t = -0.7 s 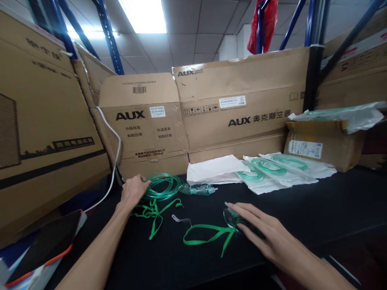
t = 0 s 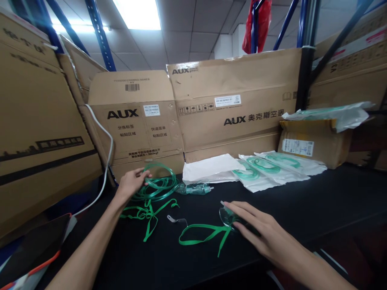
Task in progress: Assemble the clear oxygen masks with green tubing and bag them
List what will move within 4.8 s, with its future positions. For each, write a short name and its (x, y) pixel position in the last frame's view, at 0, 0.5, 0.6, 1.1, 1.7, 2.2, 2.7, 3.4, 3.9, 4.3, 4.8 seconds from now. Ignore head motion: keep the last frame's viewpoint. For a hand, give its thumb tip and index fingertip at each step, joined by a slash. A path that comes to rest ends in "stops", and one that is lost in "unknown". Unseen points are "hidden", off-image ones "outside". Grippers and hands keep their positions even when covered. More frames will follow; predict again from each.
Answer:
clear oxygen mask with green strap: (229, 217) (234, 214) (242, 209) (264, 197) (242, 226) (238, 237) (241, 236) (237, 242) (237, 243) (237, 249) (240, 247)
coil of green tubing: (158, 178) (160, 155) (170, 155) (226, 219) (219, 226) (215, 233) (219, 233) (217, 238) (218, 239) stops
left hand: (150, 169)/(148, 169) (147, 154)/(145, 151) (158, 153)/(157, 152) (207, 215)/(207, 200) (212, 244)/(221, 244) (213, 244)/(220, 243) (217, 243)/(225, 241) (206, 248)/(219, 249) (208, 248)/(219, 249) (211, 254)/(219, 256) (209, 253)/(219, 253)
right hand: (238, 223)/(222, 204) (241, 219)/(227, 196) (247, 212)/(233, 191) (263, 200)/(251, 190) (243, 230)/(228, 212) (237, 246)/(225, 225) (242, 249)/(227, 223) (243, 259)/(230, 235) (239, 260)/(228, 233) (241, 264)/(228, 238) (240, 263)/(229, 236)

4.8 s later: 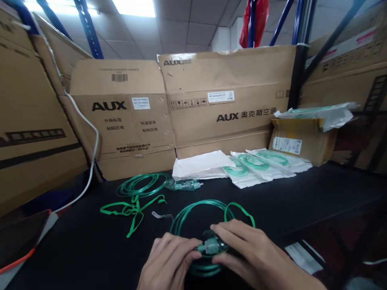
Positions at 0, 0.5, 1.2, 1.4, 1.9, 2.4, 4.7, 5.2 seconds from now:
right hand: (217, 258)/(210, 232) (218, 261)/(210, 233) (220, 262)/(210, 234) (220, 259)/(209, 232) (216, 263)/(209, 237) (217, 264)/(209, 237) (207, 255)/(209, 237) (210, 257)/(209, 233)

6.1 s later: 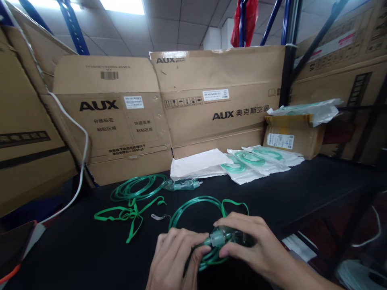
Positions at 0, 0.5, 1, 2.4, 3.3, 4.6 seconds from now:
clear oxygen mask with green strap: (229, 236) (230, 236) (223, 246) (228, 237) (228, 239) (240, 211)
coil of green tubing: (199, 231) (198, 231) (189, 233) (194, 229) (194, 231) (206, 229)
left hand: (198, 244)/(209, 245) (197, 243)/(207, 244) (192, 245)/(204, 263) (200, 244)/(207, 249) (198, 246)/(208, 249) (199, 259)/(208, 246)
right hand: (218, 255)/(213, 234) (220, 256)/(214, 235) (207, 279)/(204, 242) (218, 256)/(212, 231) (217, 258)/(216, 237) (263, 238)/(237, 227)

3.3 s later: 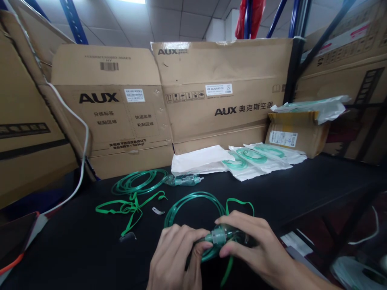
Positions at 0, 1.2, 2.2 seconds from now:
clear oxygen mask with green strap: (230, 234) (242, 207) (242, 206)
coil of green tubing: (195, 226) (208, 224) (209, 227)
left hand: (199, 241)/(209, 243) (200, 253)/(209, 240) (226, 185)/(228, 188)
right hand: (219, 253)/(217, 232) (265, 234)/(238, 223) (258, 231)/(233, 220)

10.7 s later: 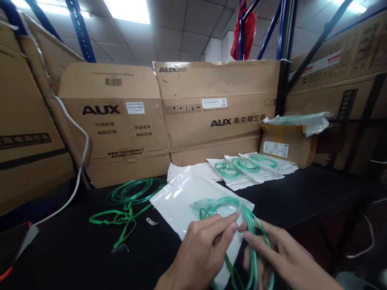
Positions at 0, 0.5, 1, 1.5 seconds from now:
clear oxygen mask with green strap: (204, 209) (198, 211) (195, 207) (194, 208)
coil of green tubing: (236, 244) (230, 242) (220, 227) (221, 227)
white and clear packaging bag: (201, 214) (211, 219) stops
left hand: (233, 226)/(243, 215) (234, 227)/(246, 219) (241, 224)/(252, 211) (238, 218)/(251, 212)
right hand: (241, 233)/(236, 229) (256, 256)/(232, 228) (237, 229)/(223, 210) (248, 259)/(235, 241)

